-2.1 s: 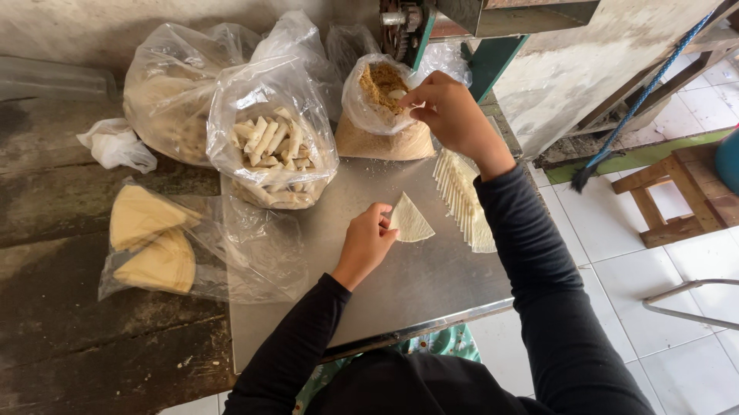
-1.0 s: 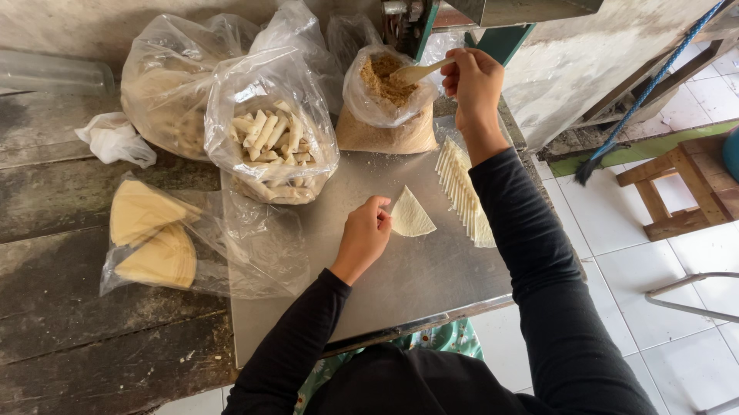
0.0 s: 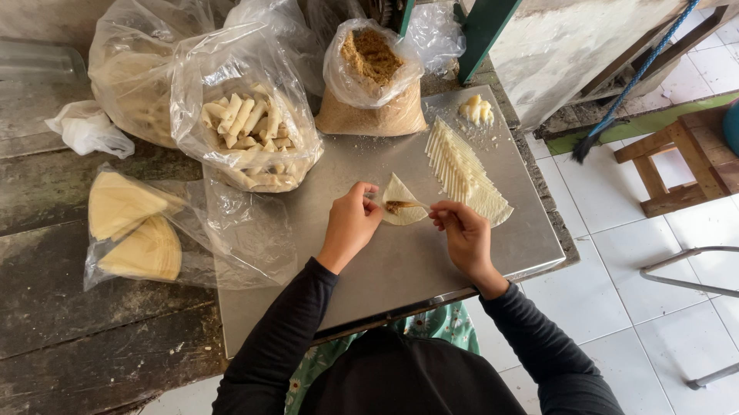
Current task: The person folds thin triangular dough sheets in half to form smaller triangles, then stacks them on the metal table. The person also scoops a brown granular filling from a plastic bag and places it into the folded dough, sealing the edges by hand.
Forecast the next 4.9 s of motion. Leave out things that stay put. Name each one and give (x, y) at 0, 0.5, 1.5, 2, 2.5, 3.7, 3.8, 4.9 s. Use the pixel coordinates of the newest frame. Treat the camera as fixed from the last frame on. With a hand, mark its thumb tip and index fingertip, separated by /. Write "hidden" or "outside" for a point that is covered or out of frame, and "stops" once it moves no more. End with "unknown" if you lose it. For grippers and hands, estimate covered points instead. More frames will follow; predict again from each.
small plastic spoon: (410, 206) (425, 209) (378, 56) stops
left hand: (378, 208)/(374, 189) (379, 207)/(374, 189) (389, 208)/(385, 196) (393, 208)/(390, 205) (393, 208)/(388, 207) (391, 202)/(386, 198) (392, 203)/(387, 199) (387, 195)/(382, 196)
right hand: (444, 211)/(435, 206) (460, 225)/(453, 220) (425, 194)/(433, 185) (419, 209)/(427, 205) (404, 212)/(408, 201) (399, 201)/(405, 196) (400, 202)/(404, 197) (398, 193)/(403, 189)

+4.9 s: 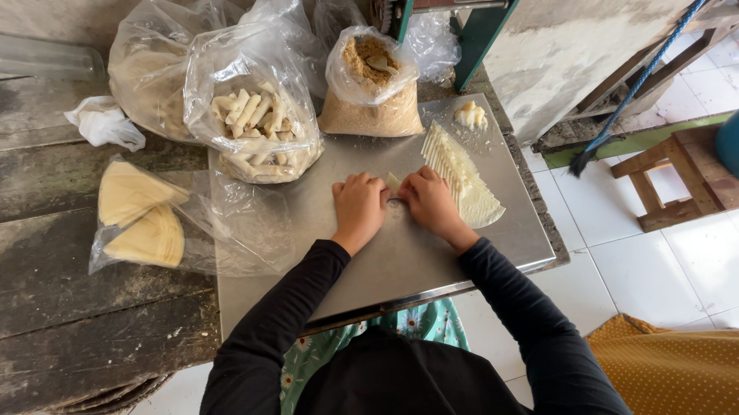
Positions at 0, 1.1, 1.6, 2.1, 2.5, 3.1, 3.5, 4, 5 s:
thin triangular dough sheet: (393, 189) (392, 171) (403, 164) hidden hidden hidden hidden hidden hidden
thin triangular dough sheet: hidden hidden hidden (478, 200) (480, 198) (479, 197) (482, 198) (442, 203) (362, 214)
left hand: (389, 191)/(384, 193) (383, 168)/(380, 155) (405, 168)/(390, 165) (399, 165)/(399, 151) (462, 219)/(462, 214) (467, 209)/(467, 210) (466, 219)/(470, 209) (415, 191)/(418, 180) (360, 218)/(334, 209)
right hand: (400, 190)/(404, 187) (396, 170)/(405, 159) (465, 158)/(464, 159) (482, 228)/(481, 213) (473, 228)/(476, 214) (474, 219)/(477, 210) (499, 191)/(499, 190) (463, 133)/(463, 130) (393, 67)/(401, 59)

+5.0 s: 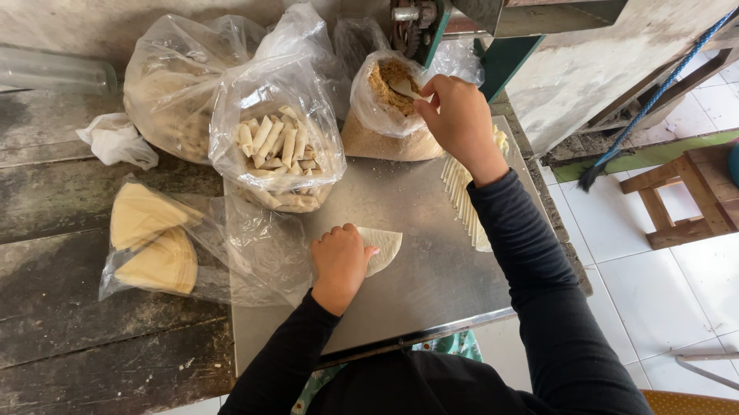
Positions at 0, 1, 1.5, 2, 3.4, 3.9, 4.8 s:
small plastic spoon: (406, 91) (399, 73) (414, 80) (425, 82) (391, 250) (425, 212) (416, 96)
thin triangular dough sheet: (379, 247) (364, 239) (360, 223) (391, 244) stops
left hand: (377, 251)/(350, 241) (350, 222)/(342, 214) (388, 238)/(390, 232) (385, 249)/(370, 239) (371, 261)/(365, 263) (376, 261)/(373, 254) (382, 260)/(382, 251)
right hand: (419, 102)/(428, 94) (413, 73)/(413, 66) (433, 67)/(429, 70) (473, 70)/(458, 72) (435, 268)/(419, 260) (469, 228)/(460, 222) (405, 244)/(414, 233)

